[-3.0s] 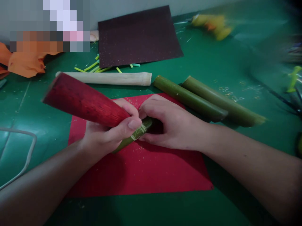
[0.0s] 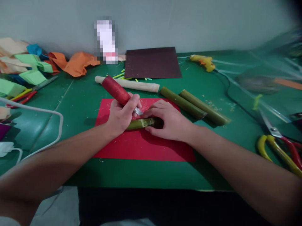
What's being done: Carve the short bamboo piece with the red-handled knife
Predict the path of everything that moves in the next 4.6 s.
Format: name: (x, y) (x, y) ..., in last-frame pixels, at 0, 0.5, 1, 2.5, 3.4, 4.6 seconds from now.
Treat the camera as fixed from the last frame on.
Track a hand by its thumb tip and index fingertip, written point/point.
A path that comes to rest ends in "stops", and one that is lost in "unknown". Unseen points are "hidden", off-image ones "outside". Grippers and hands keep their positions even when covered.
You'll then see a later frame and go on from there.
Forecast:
red-handled carving knife: (120, 95) (133, 97) (134, 97) (135, 93) (122, 96) (132, 93)
short green bamboo piece: (143, 124) (146, 123) (148, 123) (149, 123) (149, 117) (149, 119)
left hand: (140, 92)/(138, 107) (148, 101)/(144, 113) (153, 103)/(145, 113) (151, 98)/(144, 110) (148, 97)/(145, 105) (151, 99)/(146, 108)
right hand: (147, 127)/(143, 119) (149, 124)/(144, 118) (149, 125)/(146, 120) (148, 124)/(147, 121) (152, 120)/(147, 114) (149, 123)/(145, 117)

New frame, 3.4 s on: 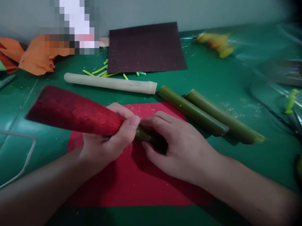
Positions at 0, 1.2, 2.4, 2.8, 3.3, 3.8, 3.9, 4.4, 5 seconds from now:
red-handled carving knife: (90, 117) (110, 108) (120, 107) (106, 101) (123, 111) (116, 109) (121, 110) (110, 112) (109, 109)
left hand: (137, 115)/(134, 125) (143, 115)/(136, 130) (148, 121)/(134, 138) (144, 110)/(135, 126) (155, 127)/(135, 140) (156, 127)/(137, 136) (160, 131)/(139, 138) (149, 124)/(139, 134) (151, 125)/(138, 134)
right hand: (147, 141)/(140, 129) (143, 144)/(137, 132) (144, 145)/(142, 138) (143, 146)/(138, 134) (144, 144)/(142, 139) (144, 145)/(139, 135) (145, 145)/(139, 136) (145, 145)/(139, 135) (146, 146)/(142, 137)

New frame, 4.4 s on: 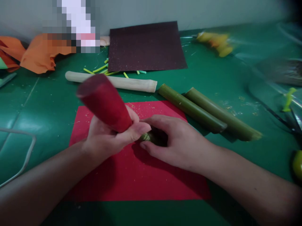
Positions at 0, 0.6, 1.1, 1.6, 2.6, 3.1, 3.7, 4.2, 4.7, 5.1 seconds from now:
red-handled carving knife: (111, 108) (110, 105) (97, 110) (88, 109) (94, 122) (118, 165) (210, 134) (256, 143) (193, 123) (184, 113)
short green bamboo piece: (146, 136) (145, 136) (143, 136) (139, 136) (144, 141) (147, 138) (148, 134) (150, 136) (138, 126) (139, 125)
left hand: (148, 120)/(139, 130) (150, 120)/(138, 130) (142, 115)/(137, 121) (129, 107)/(131, 119) (132, 112)/(132, 108) (148, 143)/(149, 103) (152, 140)/(148, 119) (130, 138)/(138, 134) (128, 132)/(132, 130) (131, 131)/(131, 129)
right hand: (145, 141)/(138, 132) (145, 142)/(142, 134) (146, 143)/(138, 131) (144, 130)/(148, 135) (144, 136)/(142, 124) (144, 143)/(132, 123) (159, 126)/(156, 114) (164, 112)/(169, 120) (142, 118)/(147, 120) (144, 116)/(146, 123)

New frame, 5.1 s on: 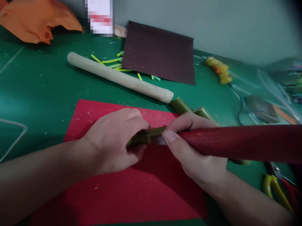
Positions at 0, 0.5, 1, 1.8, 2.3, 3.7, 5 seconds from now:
red-handled carving knife: (224, 142) (219, 142) (217, 140) (219, 141) (220, 145) (223, 149) (221, 155)
left hand: (140, 140)/(140, 138) (145, 139)/(141, 137) (146, 138)/(142, 136) (146, 138)/(142, 135) (147, 137)/(143, 134) (146, 136)/(143, 133) (146, 136)/(145, 132)
right hand: (165, 130)/(169, 139) (164, 129)/(168, 137) (161, 130)/(167, 142) (161, 129)/(164, 138) (161, 132)/(166, 140) (160, 134)/(163, 137) (160, 141)/(164, 150)

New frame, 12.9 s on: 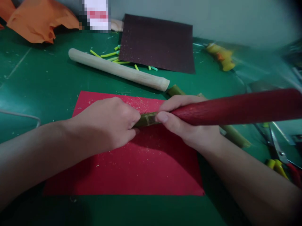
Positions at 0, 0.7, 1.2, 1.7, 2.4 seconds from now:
red-handled carving knife: (222, 111) (214, 116) (218, 114) (215, 108) (215, 106)
right hand: (154, 115)/(161, 122) (151, 122)/(159, 129) (153, 119)/(160, 127) (151, 110)/(159, 121) (152, 111)/(157, 122)

